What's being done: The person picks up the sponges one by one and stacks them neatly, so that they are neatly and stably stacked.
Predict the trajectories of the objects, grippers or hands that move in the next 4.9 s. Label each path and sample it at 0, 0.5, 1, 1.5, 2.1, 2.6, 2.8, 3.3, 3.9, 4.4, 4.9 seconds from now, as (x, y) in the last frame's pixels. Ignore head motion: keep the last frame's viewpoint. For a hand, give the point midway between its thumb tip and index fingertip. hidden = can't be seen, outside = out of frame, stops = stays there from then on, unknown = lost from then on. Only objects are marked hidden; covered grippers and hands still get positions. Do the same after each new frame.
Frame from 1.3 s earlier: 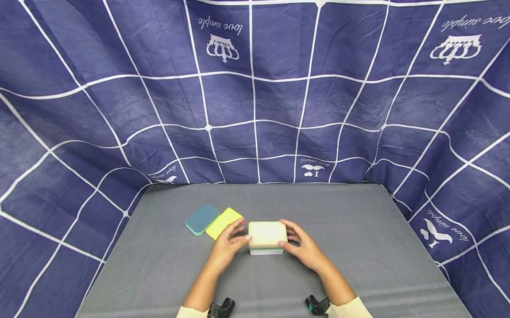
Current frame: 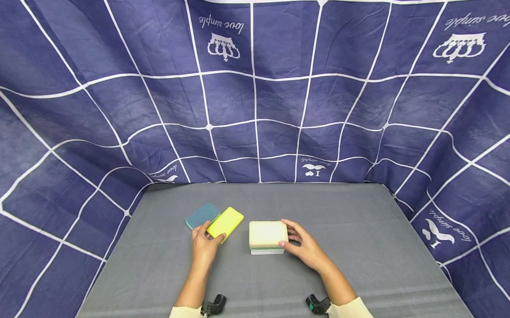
bright yellow sponge: (226, 223) (226, 223) (226, 224) (225, 223) (226, 220) (227, 216) (228, 214) (229, 212) (245, 216) (260, 223) (267, 227)
left hand: (211, 231) (213, 234) (213, 235) (213, 234) (214, 230) (211, 224) (213, 223) (211, 222) (226, 222) (241, 227) (249, 230)

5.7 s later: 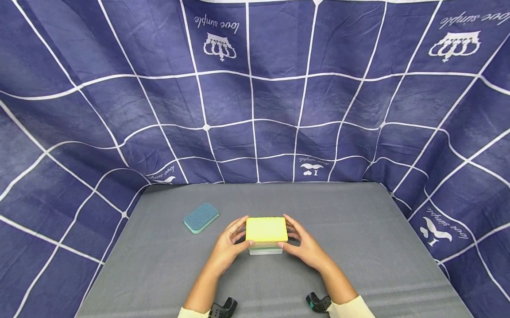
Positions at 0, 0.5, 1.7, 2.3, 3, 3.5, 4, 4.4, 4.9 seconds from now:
left hand: (248, 232) (248, 230) (243, 228) (221, 217) (193, 219) (184, 226) stops

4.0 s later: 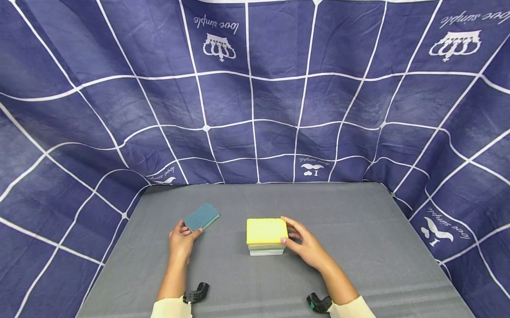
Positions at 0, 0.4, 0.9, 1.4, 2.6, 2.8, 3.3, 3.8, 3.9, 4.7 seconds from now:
teal scouring sponge: (202, 218) (202, 218) (203, 219) (205, 219) (213, 210) (218, 209) (231, 211) (246, 217) (250, 219) (265, 225)
left hand: (185, 227) (185, 228) (186, 228) (189, 225) (196, 215) (199, 215) (212, 216) (229, 222) (233, 223) (249, 228)

